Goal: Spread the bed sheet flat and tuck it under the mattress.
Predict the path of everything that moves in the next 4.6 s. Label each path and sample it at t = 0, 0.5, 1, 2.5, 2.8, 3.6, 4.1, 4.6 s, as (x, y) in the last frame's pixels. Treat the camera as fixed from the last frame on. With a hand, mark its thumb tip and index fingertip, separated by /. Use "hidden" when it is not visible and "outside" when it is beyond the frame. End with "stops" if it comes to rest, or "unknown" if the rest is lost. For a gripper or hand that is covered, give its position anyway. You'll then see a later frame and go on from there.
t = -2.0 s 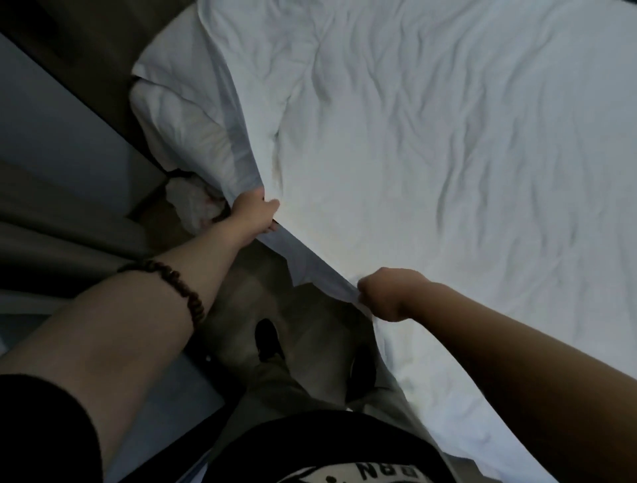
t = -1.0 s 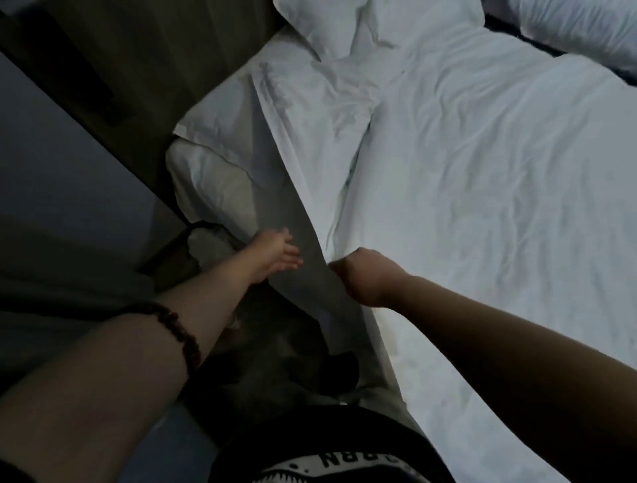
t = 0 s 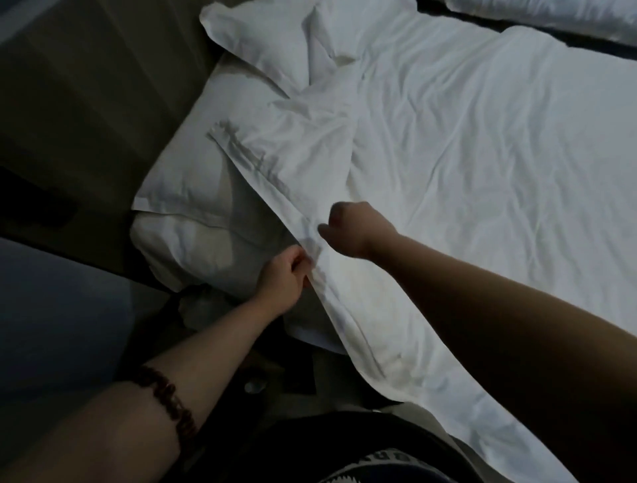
white duvet: (508, 209) (438, 189) (454, 183) (331, 182) (346, 187) (440, 193) (458, 195) (458, 195)
left hand: (308, 260)/(307, 269) (273, 254)/(279, 256) (217, 144)/(227, 152) outside outside/(26, 215) unknown
right hand: (321, 226)/(337, 231) (295, 216)/(305, 224) (275, 238)/(298, 244) (191, 314)/(183, 317) (178, 317)/(201, 315) (328, 284)/(326, 290) (542, 383)/(520, 376) outside

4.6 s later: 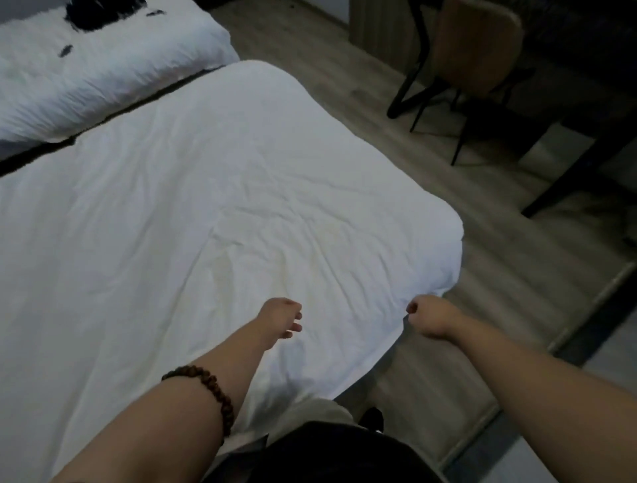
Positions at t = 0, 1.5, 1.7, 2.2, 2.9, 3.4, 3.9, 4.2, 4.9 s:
white duvet: (179, 239) (355, 187) (361, 181) (170, 266) (170, 266) (170, 266) (170, 266) (170, 266) (242, 59)
left hand: (298, 308)/(300, 310) (448, 222)/(447, 230) (480, 212)/(479, 221) (481, 173)/(471, 178) (394, 89)/(389, 101) (320, 33)/(319, 44) (276, 38)/(280, 44) (271, 59)/(277, 63) (270, 49)/(271, 52)
right hand: (413, 317)/(408, 317) (479, 208)/(479, 208) (510, 198)/(514, 195) (519, 141)/(517, 150) (420, 52)/(419, 60) (342, 13)/(346, 15) (274, 12)/(274, 19) (254, 32)/(258, 34) (249, 45)/(250, 47)

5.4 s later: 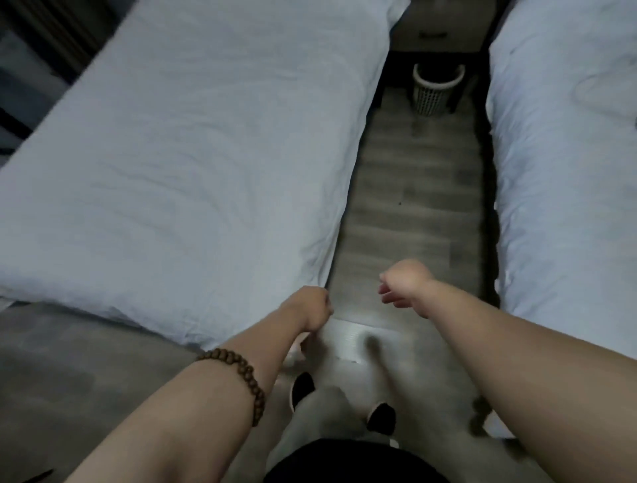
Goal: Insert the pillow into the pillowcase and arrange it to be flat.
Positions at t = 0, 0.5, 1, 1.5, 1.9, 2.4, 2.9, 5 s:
white duvet: (199, 149) (199, 149) (199, 149) (199, 149) (199, 149) (199, 149) outside outside
left hand: (329, 307)/(323, 308) (342, 163)/(340, 170) (369, 49)/(369, 60) outside outside outside outside (258, 7)/(267, 1)
right hand: (387, 281)/(382, 289) (414, 141)/(413, 148) (432, 30)/(434, 36) outside outside outside outside outside

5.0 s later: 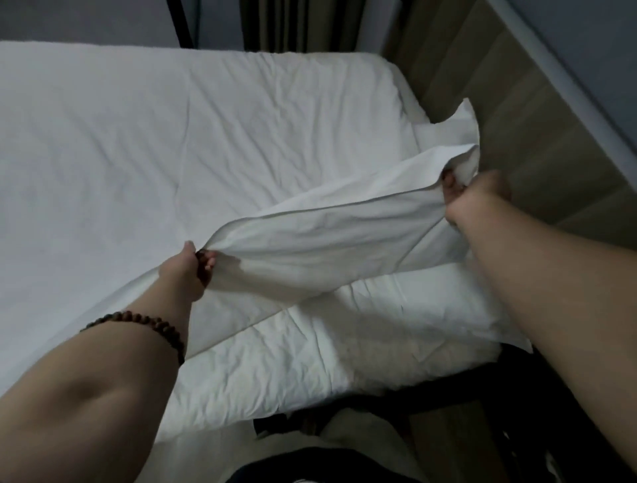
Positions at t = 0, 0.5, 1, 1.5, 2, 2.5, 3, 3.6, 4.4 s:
white duvet: (219, 169) (244, 148) (259, 134) (158, 174) (158, 174) (158, 174) (158, 174) outside outside

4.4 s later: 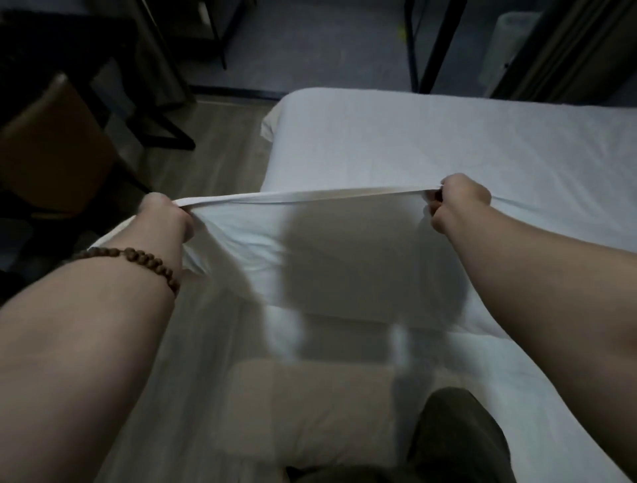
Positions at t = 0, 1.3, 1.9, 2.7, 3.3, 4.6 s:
white duvet: (438, 159) (387, 183) (359, 184) (348, 231) (348, 231) (262, 255)
left hand: (155, 202)/(164, 202) (328, 267)/(302, 256) (277, 295)/(276, 289) (151, 350)/(164, 346) (129, 284)/(135, 280) (228, 219)/(234, 227)
right hand: (443, 194)/(442, 184) (391, 245)/(385, 223) (378, 233)/(375, 226) (248, 339)/(263, 323) (176, 312)/(176, 313) (180, 272)/(186, 275)

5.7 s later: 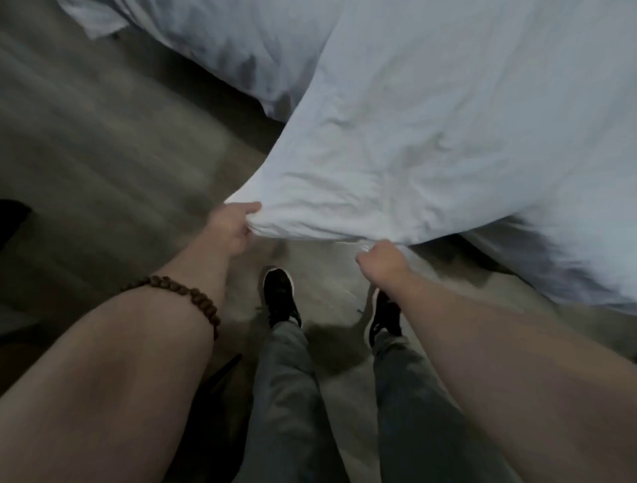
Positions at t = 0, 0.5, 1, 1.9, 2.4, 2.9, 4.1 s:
white duvet: (438, 90) outside outside outside outside stops
left hand: (261, 207)/(260, 203) (249, 207)/(240, 200) (242, 201)/(234, 199) (205, 125)/(204, 135) outside/(451, 29) outside outside
right hand: (361, 255)/(366, 260) (325, 7)/(357, 17) outside outside outside unknown

